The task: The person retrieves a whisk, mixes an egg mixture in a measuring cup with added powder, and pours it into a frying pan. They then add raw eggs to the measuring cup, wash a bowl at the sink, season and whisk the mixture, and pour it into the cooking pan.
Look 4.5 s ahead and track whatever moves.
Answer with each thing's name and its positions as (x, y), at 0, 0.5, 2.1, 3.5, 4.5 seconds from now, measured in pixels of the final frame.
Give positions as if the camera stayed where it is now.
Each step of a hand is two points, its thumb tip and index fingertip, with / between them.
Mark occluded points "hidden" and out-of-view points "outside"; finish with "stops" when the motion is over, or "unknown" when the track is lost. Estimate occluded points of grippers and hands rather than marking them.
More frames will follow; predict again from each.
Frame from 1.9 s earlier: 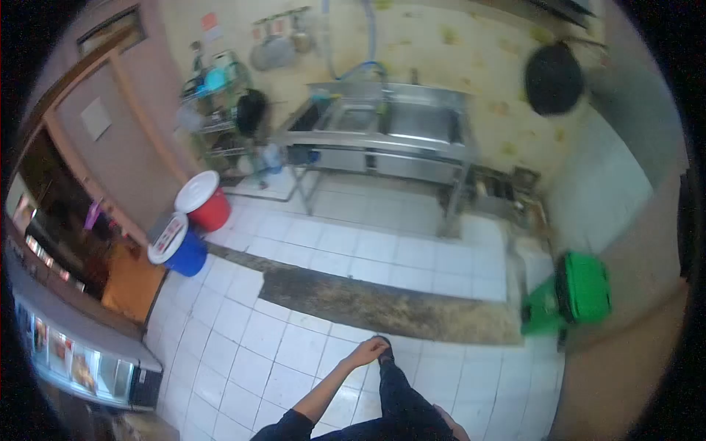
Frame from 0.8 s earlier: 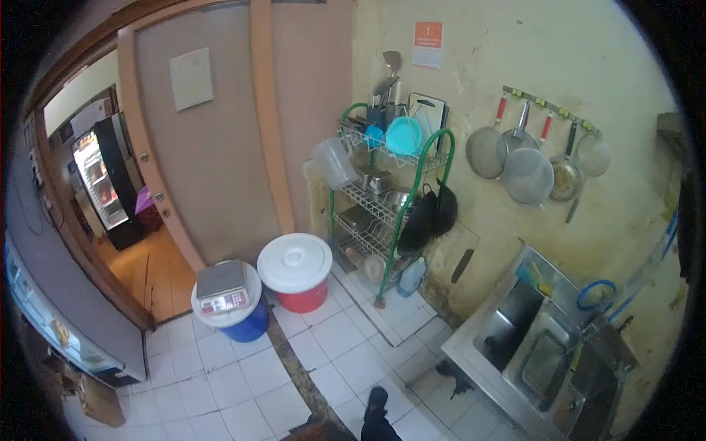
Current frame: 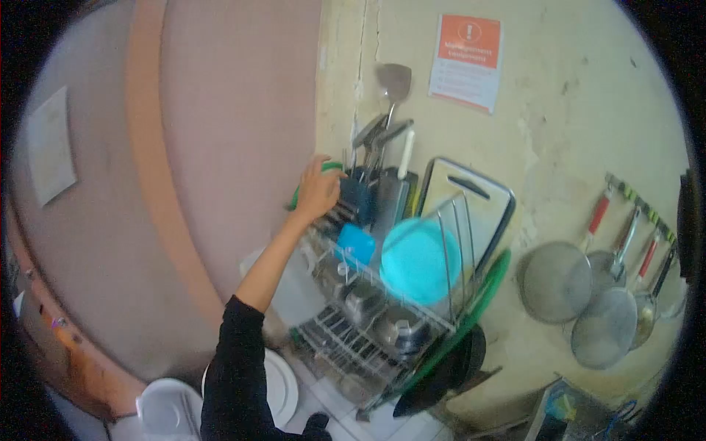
left hand: (337, 182)/(340, 176) (373, 155)/(374, 145) unknown
right hand: (399, 375)/(399, 377) (399, 364)/(400, 369) outside unknown

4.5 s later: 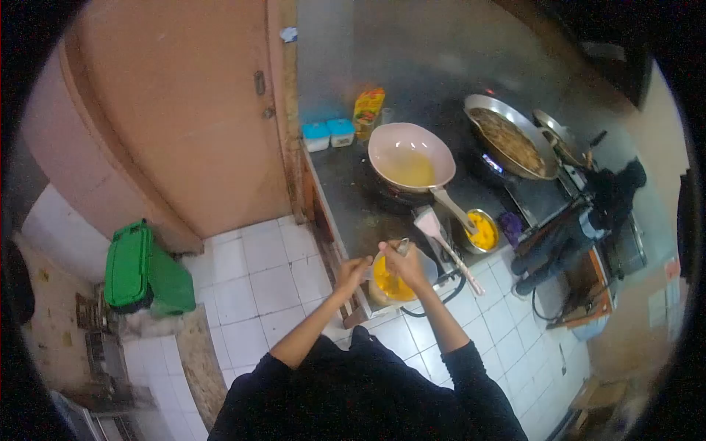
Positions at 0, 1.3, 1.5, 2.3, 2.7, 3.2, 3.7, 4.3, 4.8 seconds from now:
metal wire whisk: (395, 260) (381, 231) (381, 234) (386, 231) (389, 237) (392, 232) (390, 235) (390, 222) (393, 237)
clear plastic measuring cup: (402, 278) (378, 242) (379, 244) (375, 246) (382, 262) (377, 255) (378, 259) (383, 269) (380, 265)
left hand: (367, 258)/(370, 270) (382, 236)/(380, 239) (387, 233)/(381, 241) (385, 236)/(381, 238) (388, 241)/(382, 245) (390, 236)/(379, 241) (386, 237)/(377, 238) (392, 244)/(385, 245) (396, 237)/(386, 242)
right hand: (382, 245)/(388, 257) (367, 200)/(367, 210) (364, 219)/(365, 227) (380, 188)/(380, 202) (370, 193)/(375, 209) (375, 191)/(379, 198) (378, 207)/(380, 214) (380, 179)/(381, 192) (387, 199)/(386, 206)

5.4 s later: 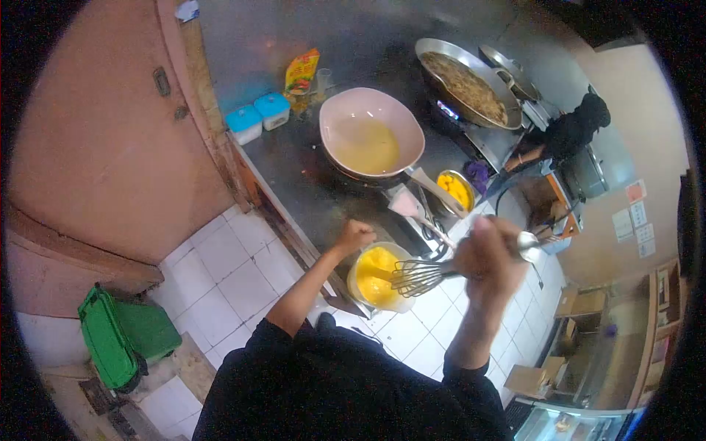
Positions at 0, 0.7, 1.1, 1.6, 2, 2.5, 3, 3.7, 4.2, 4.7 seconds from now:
metal wire whisk: (449, 268) (389, 249) (383, 248) (376, 246) stops
square plastic seasoning container: (247, 131) (247, 131) (247, 131) (238, 128) (241, 128) (246, 152) (273, 179) (301, 263) (320, 294) (330, 294)
square blue lid: (243, 118) (243, 118) (243, 118) (238, 117) (280, 164) (294, 178) stops
left hand: (375, 236)/(363, 242) (373, 232)/(368, 237) (301, 186)/(291, 177) (247, 136)/(225, 120) (244, 140)/(225, 121) (251, 165)/(230, 137) (279, 206)/(250, 160) (316, 293)/(279, 252) (334, 318)/(299, 283) (342, 323)/(312, 281)
right hand: (480, 216)/(485, 251) (375, 236)/(382, 247) (340, 174)/(352, 163) (238, 112)/(243, 106) (275, 158)/(280, 154) (245, 145)/(253, 133) (274, 186)/(284, 169) (305, 276)/(321, 263) (341, 318)/(347, 312) (351, 308)/(355, 305)

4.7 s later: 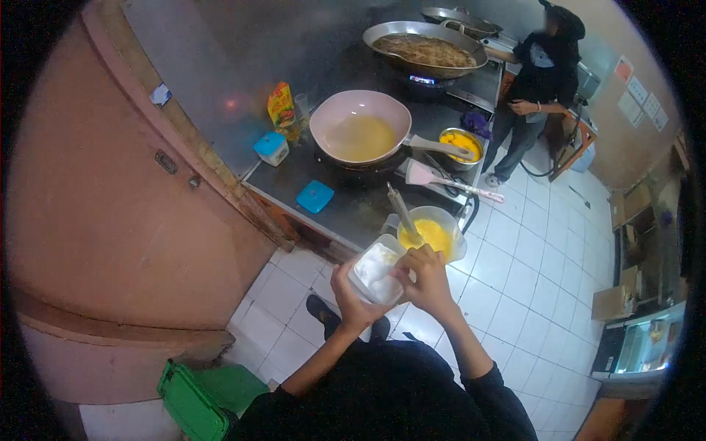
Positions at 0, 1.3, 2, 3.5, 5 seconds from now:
square plastic seasoning container: (377, 271) (385, 263) (377, 269) (381, 263) (251, 174)
square blue lid: (314, 196) (314, 196) (314, 196) (314, 196) (265, 169)
small white plastic spoon: (385, 277) (414, 251) (383, 279) (428, 238) hidden
left hand: (397, 294)/(355, 263) (401, 284)/(361, 253) (397, 291)/(358, 261) (397, 283)/(357, 253) (255, 177)/(230, 168)
right hand: (399, 274)/(401, 270) (431, 243)/(430, 242) (389, 280)/(389, 274) (448, 237)/(447, 237) (260, 162)/(262, 157)

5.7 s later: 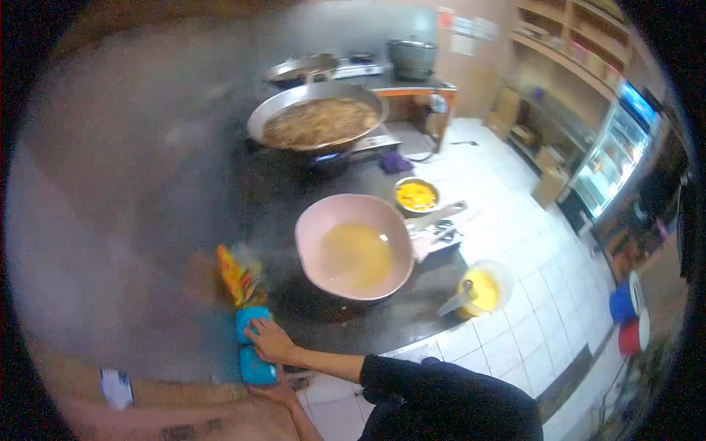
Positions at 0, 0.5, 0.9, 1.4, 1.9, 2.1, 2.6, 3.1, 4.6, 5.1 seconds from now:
square plastic seasoning container: (259, 326) (262, 329) (320, 344) (317, 349) (349, 366) (380, 366) (438, 362) (477, 350) (467, 339) (340, 370)
square blue lid: (253, 324) (256, 324) (311, 341) (315, 343) (386, 330) stops
small translucent plastic spoon: hidden hidden hidden hidden (350, 367) (380, 367) (444, 352) (471, 342) (464, 339) (336, 365)
left hand: (283, 368)/(250, 376) (297, 366)/(259, 375) (337, 373)/(295, 373) (329, 351)/(305, 345) (373, 369)/(330, 371) (401, 367)/(361, 375) (456, 358)/(423, 372) (486, 349)/(463, 361) (474, 339)/(442, 347) (357, 361)/(318, 379)
right hand: (261, 352)/(247, 329) (270, 347)/(259, 310) (326, 364)/(320, 330) (315, 346)/(319, 332) (395, 330)/(396, 320) (412, 344)/(407, 331) (459, 340)/(454, 337) (479, 334)/(476, 333) (506, 308)/(509, 307) (404, 339)/(400, 327)

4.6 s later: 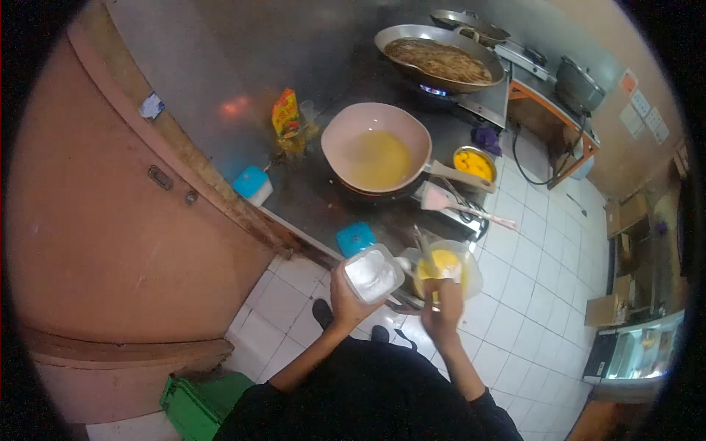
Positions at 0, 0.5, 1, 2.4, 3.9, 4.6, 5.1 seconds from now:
metal wire whisk: (426, 252) (426, 252) (426, 252) (429, 256) (453, 254) (445, 255) (434, 256)
clear plastic measuring cup: (448, 271) (448, 271) (448, 271) (444, 275) (441, 278) stops
square plastic seasoning container: (372, 275) (283, 212) (265, 194) (288, 203) stops
square blue lid: (355, 239) (353, 239) (277, 196) stops
small translucent plastic spoon: (375, 280) (287, 214) hidden hidden hidden hidden hidden
left hand: (386, 294)/(350, 260) (302, 225)/(268, 212) (279, 206)/(251, 199) (409, 253)/(412, 246) (415, 243)/(412, 247) stops
right hand: (428, 289)/(428, 287) (351, 248)/(357, 237) (277, 200)/(279, 186) (409, 251)/(412, 256) (429, 230)/(433, 239) (419, 239)/(420, 241) (415, 239)/(420, 245)

